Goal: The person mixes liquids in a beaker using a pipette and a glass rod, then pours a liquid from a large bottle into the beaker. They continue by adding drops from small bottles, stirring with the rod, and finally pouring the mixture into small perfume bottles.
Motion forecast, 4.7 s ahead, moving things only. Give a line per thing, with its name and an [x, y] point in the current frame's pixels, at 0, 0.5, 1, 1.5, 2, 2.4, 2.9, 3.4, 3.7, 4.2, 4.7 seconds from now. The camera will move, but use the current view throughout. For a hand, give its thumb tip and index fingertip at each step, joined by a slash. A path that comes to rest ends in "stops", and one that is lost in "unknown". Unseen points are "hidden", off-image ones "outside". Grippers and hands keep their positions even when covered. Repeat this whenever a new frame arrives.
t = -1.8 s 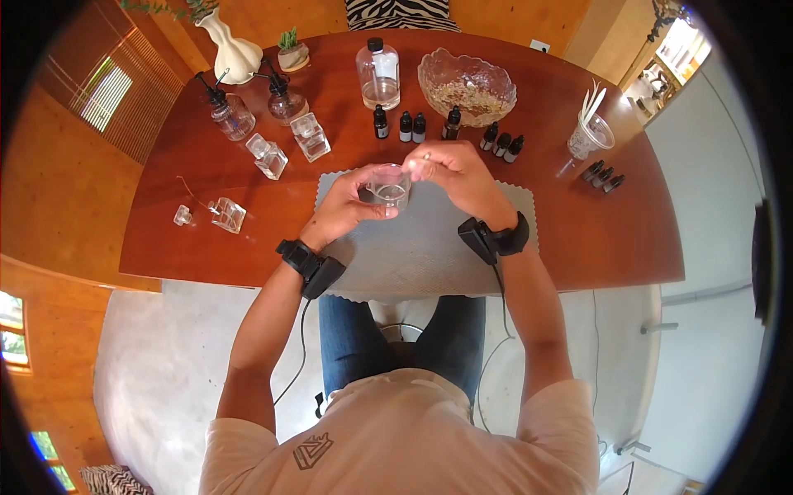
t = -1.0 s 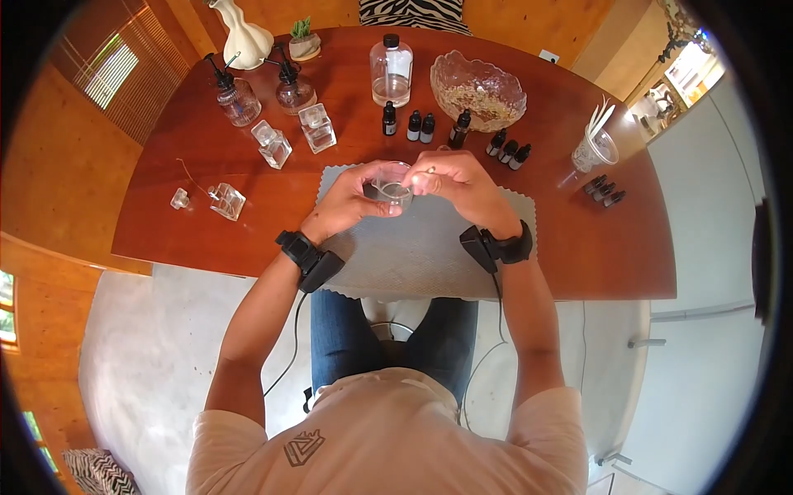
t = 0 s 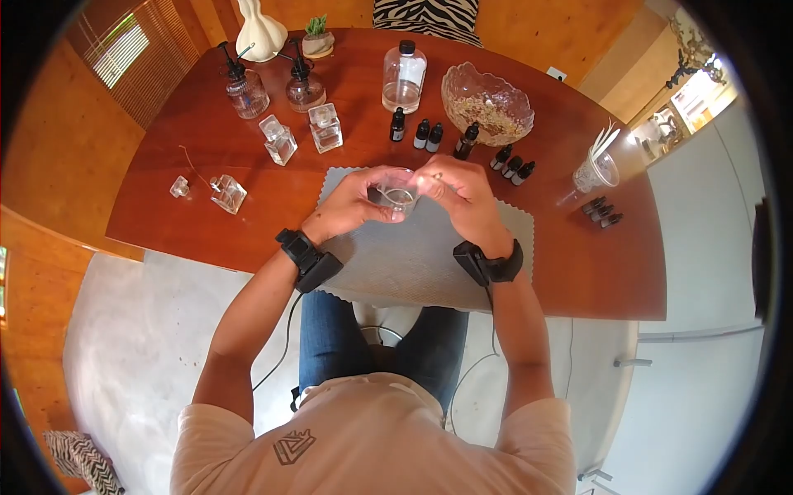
right hand: [418, 185]/[414, 187] [418, 184]/[416, 186] [422, 184]/[418, 187] [422, 184]/[418, 186] [425, 184]/[420, 185] [425, 181]/[420, 181] [427, 179]/[424, 183] [428, 180]/[424, 181] [427, 184]/[422, 185] [429, 173]/[426, 178] [429, 174]/[422, 176]

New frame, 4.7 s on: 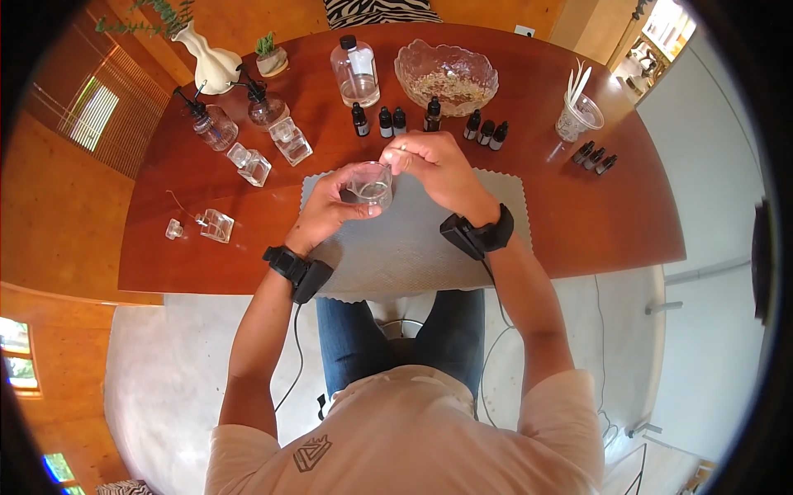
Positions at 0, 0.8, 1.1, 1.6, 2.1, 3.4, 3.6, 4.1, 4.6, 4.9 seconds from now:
thin glass stirring rod: [388, 166] [387, 167] [386, 172] [376, 172] stops
right hand: [389, 161]/[384, 165] [385, 167]/[385, 168] [387, 170]/[383, 172] [374, 169]/[377, 169] stops

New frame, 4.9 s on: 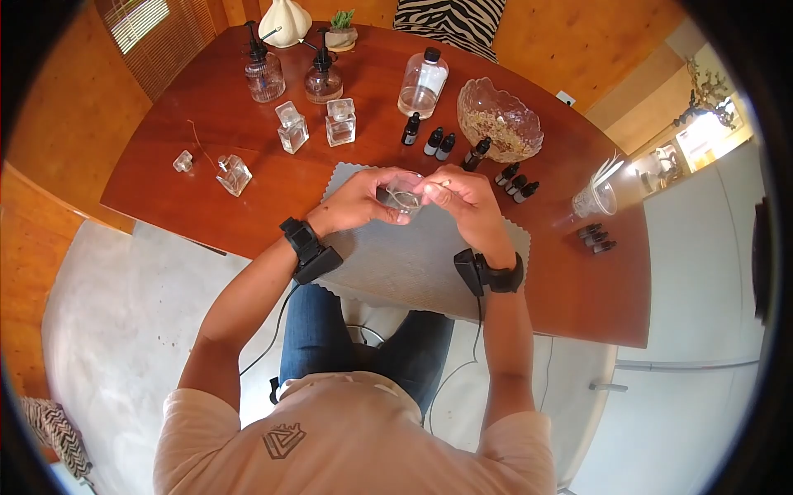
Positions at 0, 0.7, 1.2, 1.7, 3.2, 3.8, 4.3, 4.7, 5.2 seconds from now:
thin glass stirring rod: [424, 189] [430, 186] [435, 183] [439, 181] [438, 183] [432, 187] [441, 182] stops

